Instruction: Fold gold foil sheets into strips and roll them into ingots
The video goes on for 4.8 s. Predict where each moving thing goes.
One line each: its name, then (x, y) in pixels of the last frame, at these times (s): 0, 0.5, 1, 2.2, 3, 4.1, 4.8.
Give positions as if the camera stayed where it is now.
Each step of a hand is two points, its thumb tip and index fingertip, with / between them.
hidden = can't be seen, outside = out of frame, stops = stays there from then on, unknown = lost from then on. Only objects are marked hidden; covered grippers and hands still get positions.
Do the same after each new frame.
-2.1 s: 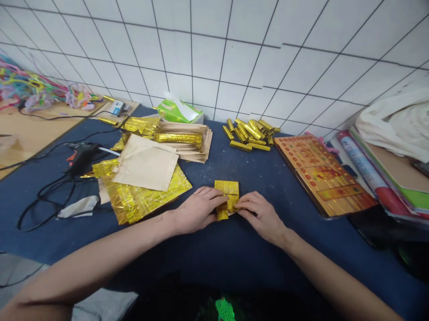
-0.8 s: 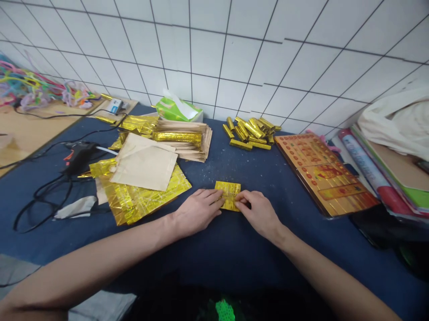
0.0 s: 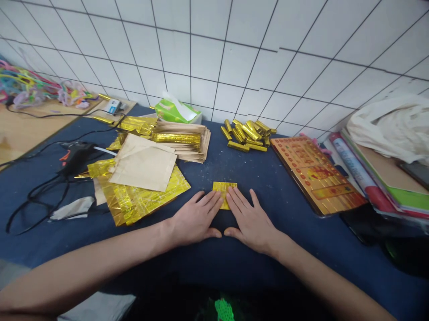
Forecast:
small folded gold foil sheet: (225, 195) (225, 195) (224, 196) (223, 195) (218, 189) stops
left hand: (222, 235)/(224, 201) (218, 244)/(226, 206) (218, 247)/(222, 205) (226, 244)/(225, 197) (226, 249)/(225, 203) (229, 243)/(225, 203) (228, 242)/(225, 201)

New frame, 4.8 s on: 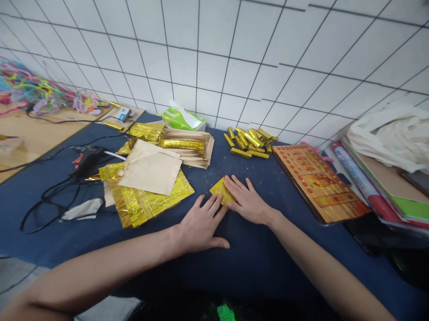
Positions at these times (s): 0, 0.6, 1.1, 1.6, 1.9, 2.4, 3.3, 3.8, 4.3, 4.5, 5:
left hand: (231, 247)/(228, 205) (226, 240)/(229, 205) (225, 241)/(226, 207) (225, 239)/(229, 204) (225, 238)/(228, 205) (233, 244)/(229, 213) (220, 198)/(223, 197) (218, 205)/(219, 205) (218, 199)/(220, 202) (218, 197)/(219, 201) (214, 195)/(216, 197)
right hand: (227, 201)/(225, 177) (228, 217)/(223, 187) (222, 211)/(220, 180) (233, 193)/(233, 179) (240, 188)/(241, 192) (234, 184)/(231, 185) (232, 207)/(229, 202) (230, 208)/(229, 209) (231, 206)/(228, 207) (231, 202)/(226, 203) (232, 200)/(230, 203)

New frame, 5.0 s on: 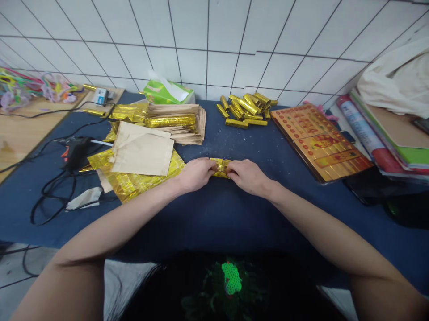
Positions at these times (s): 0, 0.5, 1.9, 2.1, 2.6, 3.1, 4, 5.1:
left hand: (212, 170)/(215, 173) (210, 173)/(212, 175) (210, 175)/(211, 177) (209, 175)/(208, 175) (218, 194)/(221, 182) (226, 215)/(223, 184) (218, 193)/(219, 185) (215, 167)/(218, 167)
right hand: (231, 173)/(228, 176) (230, 176)/(229, 178) (231, 186)/(232, 187) (235, 189)/(230, 185) (235, 193)/(224, 183) (235, 203)/(227, 183) (233, 186)/(228, 183) (230, 168)/(226, 172)

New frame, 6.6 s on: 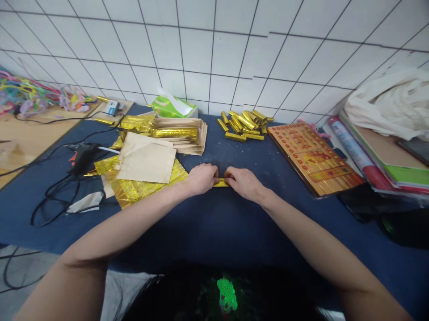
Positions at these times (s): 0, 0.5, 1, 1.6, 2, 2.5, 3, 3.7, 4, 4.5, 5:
small folded gold foil sheet: (221, 183) (225, 177) (227, 191) (226, 196) (230, 194) (229, 183) (226, 181) (225, 180) (226, 180) (227, 173) (224, 181)
left hand: (217, 179)/(215, 180) (216, 175)/(215, 178) (225, 180)/(220, 190) (220, 194)/(218, 201) (219, 195)/(220, 202) (223, 184)/(219, 191) (218, 176)/(217, 182) (222, 177)/(219, 183) (220, 177)/(219, 182) (218, 172)/(221, 172) (214, 182)/(217, 180)
right hand: (227, 179)/(226, 180) (231, 177)/(229, 175) (240, 180)/(243, 189) (237, 183)/(239, 190) (237, 180)/(237, 185) (240, 176)/(237, 181) (231, 179)/(228, 184) (232, 178)/(228, 184) (229, 185)/(233, 193) (237, 175)/(228, 173) (235, 189)/(227, 181)

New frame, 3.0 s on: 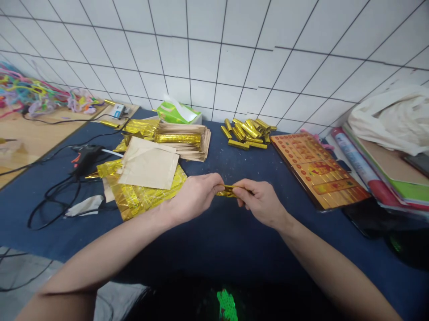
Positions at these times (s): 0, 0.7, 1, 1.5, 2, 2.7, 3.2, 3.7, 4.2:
small folded gold foil sheet: (228, 191) (227, 190) (228, 190) (229, 181) (225, 190) stops
left hand: (220, 185)/(219, 191) (224, 186)/(221, 192) (223, 187)/(221, 192) (220, 181)/(223, 180) (215, 190)/(218, 188) (219, 193)/(220, 192) (220, 197)/(220, 196) (228, 218)/(224, 191) (220, 216)/(225, 188)
right hand: (233, 189)/(230, 194) (235, 188)/(230, 193) (231, 195)/(235, 203) (240, 184)/(230, 182) (236, 199)/(228, 189) (241, 202)/(226, 194) (236, 207)/(222, 196) (232, 221)/(228, 198) (209, 253)/(217, 208)

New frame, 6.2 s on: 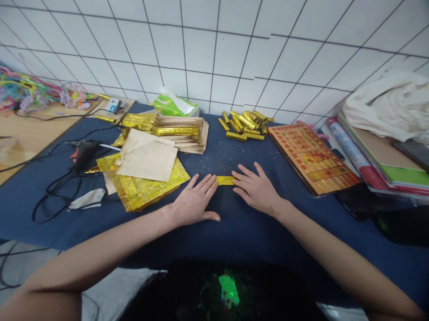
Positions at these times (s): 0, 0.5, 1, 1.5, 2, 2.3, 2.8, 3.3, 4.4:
left hand: (221, 220)/(219, 184) (221, 220)/(218, 184) (223, 215)/(224, 180) (218, 210)/(219, 179) (221, 224)/(217, 186) (220, 224)/(217, 186) (225, 213)/(223, 179) (219, 216)/(222, 182) (217, 216)/(216, 183)
right hand: (233, 190)/(228, 182) (223, 210)/(227, 183) (218, 222)/(222, 191) (226, 212)/(226, 189) (214, 209)/(216, 182) (226, 206)/(227, 180) (226, 223)/(229, 193) (232, 214)/(229, 190) (223, 217)/(228, 188)

